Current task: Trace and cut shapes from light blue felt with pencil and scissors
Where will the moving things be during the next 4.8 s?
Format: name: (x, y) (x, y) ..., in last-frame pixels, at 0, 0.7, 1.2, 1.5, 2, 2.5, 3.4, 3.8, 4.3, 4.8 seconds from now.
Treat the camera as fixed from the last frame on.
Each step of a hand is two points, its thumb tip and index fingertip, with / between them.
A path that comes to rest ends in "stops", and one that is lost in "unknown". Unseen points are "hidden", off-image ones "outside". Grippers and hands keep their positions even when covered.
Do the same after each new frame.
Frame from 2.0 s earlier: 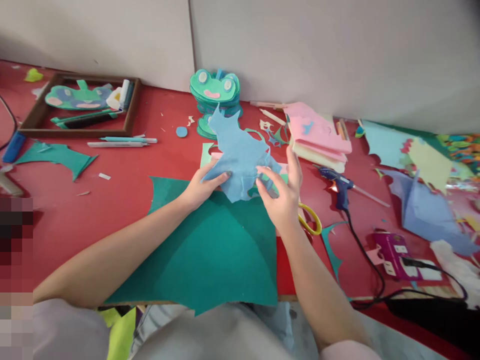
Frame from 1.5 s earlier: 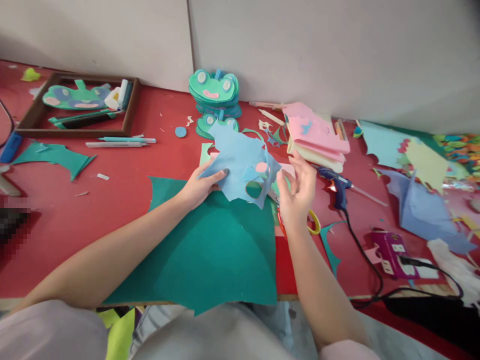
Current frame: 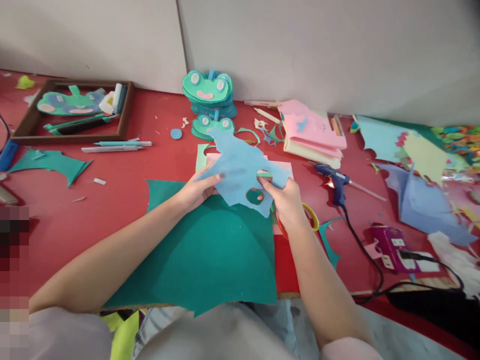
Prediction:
light blue felt sheet with cut-outs: (239, 170) (237, 176) (229, 177) (223, 182) (221, 184) (221, 185) (221, 185) (220, 190) (219, 199) (217, 203)
scissors with red and yellow handles: (302, 217) (302, 217) (302, 217) (302, 217) (302, 217) (295, 214) (301, 201) stops
left hand: (224, 173)/(229, 165) (230, 177)/(224, 175) (218, 181)/(212, 177) (212, 185)/(205, 187) (213, 189)/(204, 191) (212, 188)/(207, 183) (212, 189)/(206, 188) (213, 190)/(211, 184) (214, 195)/(221, 195) (214, 200)/(220, 200)
right hand: (259, 176)/(258, 171) (259, 181)/(260, 171) (260, 180)/(260, 175) (255, 185)/(257, 182) (251, 188)/(255, 182) (261, 186)/(264, 177) (252, 188)/(254, 182) (249, 192)/(252, 192) (266, 174)/(258, 175) (254, 194)/(255, 189)

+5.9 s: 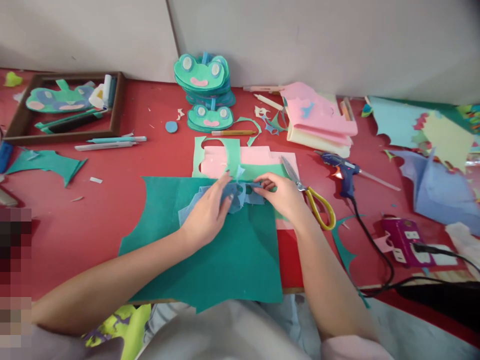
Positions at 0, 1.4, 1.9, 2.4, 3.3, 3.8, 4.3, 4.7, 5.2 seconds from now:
left hand: (232, 200)/(235, 179) (231, 200)/(240, 197) (235, 208)/(246, 197) (238, 212)/(243, 194) (239, 214)/(246, 201) (238, 211)/(246, 192) (228, 211)/(240, 197) (226, 215)/(241, 203) (228, 214)/(240, 201)
right hand: (255, 189)/(254, 184) (259, 174)/(261, 177) (254, 191)/(254, 184) (254, 190)/(254, 184) (255, 191)/(256, 186) (257, 187)/(256, 184) (257, 189)/(256, 185) stops

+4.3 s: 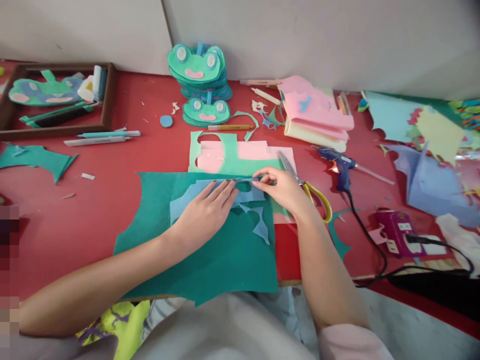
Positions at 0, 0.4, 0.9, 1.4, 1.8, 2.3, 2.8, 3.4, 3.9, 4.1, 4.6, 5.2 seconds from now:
left hand: (225, 206)/(237, 192) (223, 210)/(238, 198) (225, 209)/(238, 196) (242, 222)/(241, 192) (243, 224)/(249, 193) (243, 225)/(250, 196) (241, 226)/(251, 199) (241, 227)/(253, 204) (243, 226)/(253, 207) (242, 222)/(251, 206) (241, 218)/(249, 199) (243, 224)/(247, 192)

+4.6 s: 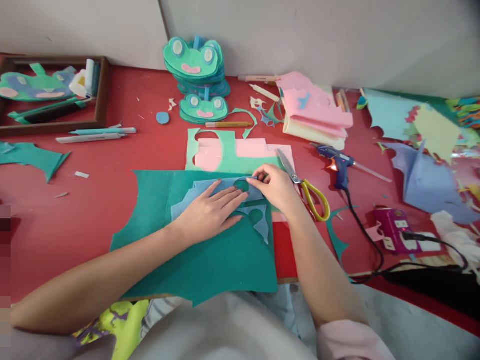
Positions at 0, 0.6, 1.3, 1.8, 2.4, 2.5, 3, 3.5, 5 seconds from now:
light blue felt sheet with cut-outs: (223, 196) (222, 197) (222, 198) (224, 197) (222, 199) (220, 199) (216, 197) (215, 200) (228, 204)
left hand: (239, 217)/(247, 197) (242, 223)/(245, 190) (240, 225)/(250, 197) (219, 218)/(216, 184) (234, 225)/(236, 194) (235, 226)/(236, 195) (209, 197)/(207, 180) (210, 189)/(208, 191) (217, 219)/(216, 225)
right hand: (248, 179)/(254, 179) (248, 179)/(254, 177) (245, 171)/(242, 157) (244, 172)/(241, 157) (242, 171)/(238, 166) (231, 174)/(230, 177) (224, 176)/(228, 183) (224, 177)/(229, 184) (252, 154)/(236, 169)

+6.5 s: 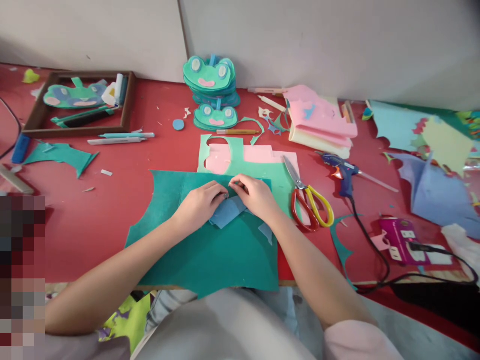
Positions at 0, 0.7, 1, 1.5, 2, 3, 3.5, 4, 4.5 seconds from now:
light blue felt sheet with cut-outs: (229, 210) (230, 212) (227, 210) (224, 211) (223, 211) (222, 211) (231, 213) (243, 203) (244, 201)
yellow-brown wooden pencil: (236, 132) (236, 132) (236, 132) (236, 132) (242, 132) (226, 167) stops
left hand: (225, 196)/(227, 198) (225, 203)/(228, 204) (222, 191)/(223, 196) (145, 142)/(148, 139) (235, 130)/(236, 132) (226, 181)/(228, 191) (239, 229)/(235, 214) (235, 224)/(235, 215) (224, 203)/(235, 197)
right hand: (232, 185)/(229, 186) (232, 185)/(229, 186) (232, 186)/(229, 186) (231, 185)/(228, 186) (231, 185)/(228, 185) (231, 185)/(228, 185) (231, 185)/(228, 186) (272, 165)/(261, 179) (260, 164)/(258, 183)

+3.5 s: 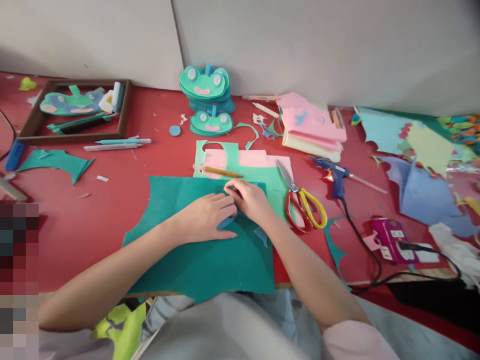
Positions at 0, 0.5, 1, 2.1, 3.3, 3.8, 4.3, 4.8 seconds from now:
light blue felt sheet with cut-outs: (227, 217) (239, 206) (239, 204) (228, 201) stops
left hand: (235, 232)/(231, 218) (231, 228)/(231, 219) (220, 206)/(231, 200) (235, 223)/(247, 204) (237, 231)/(248, 206) (237, 230)/(248, 210) (236, 231)/(249, 209) (235, 222)/(244, 200)
right hand: (227, 189)/(224, 190) (266, 169)/(256, 183) (255, 169)/(253, 186) (248, 178)/(254, 181) (248, 182)/(248, 184) (248, 180)/(249, 184) (246, 178)/(246, 182) (242, 184)/(243, 185)

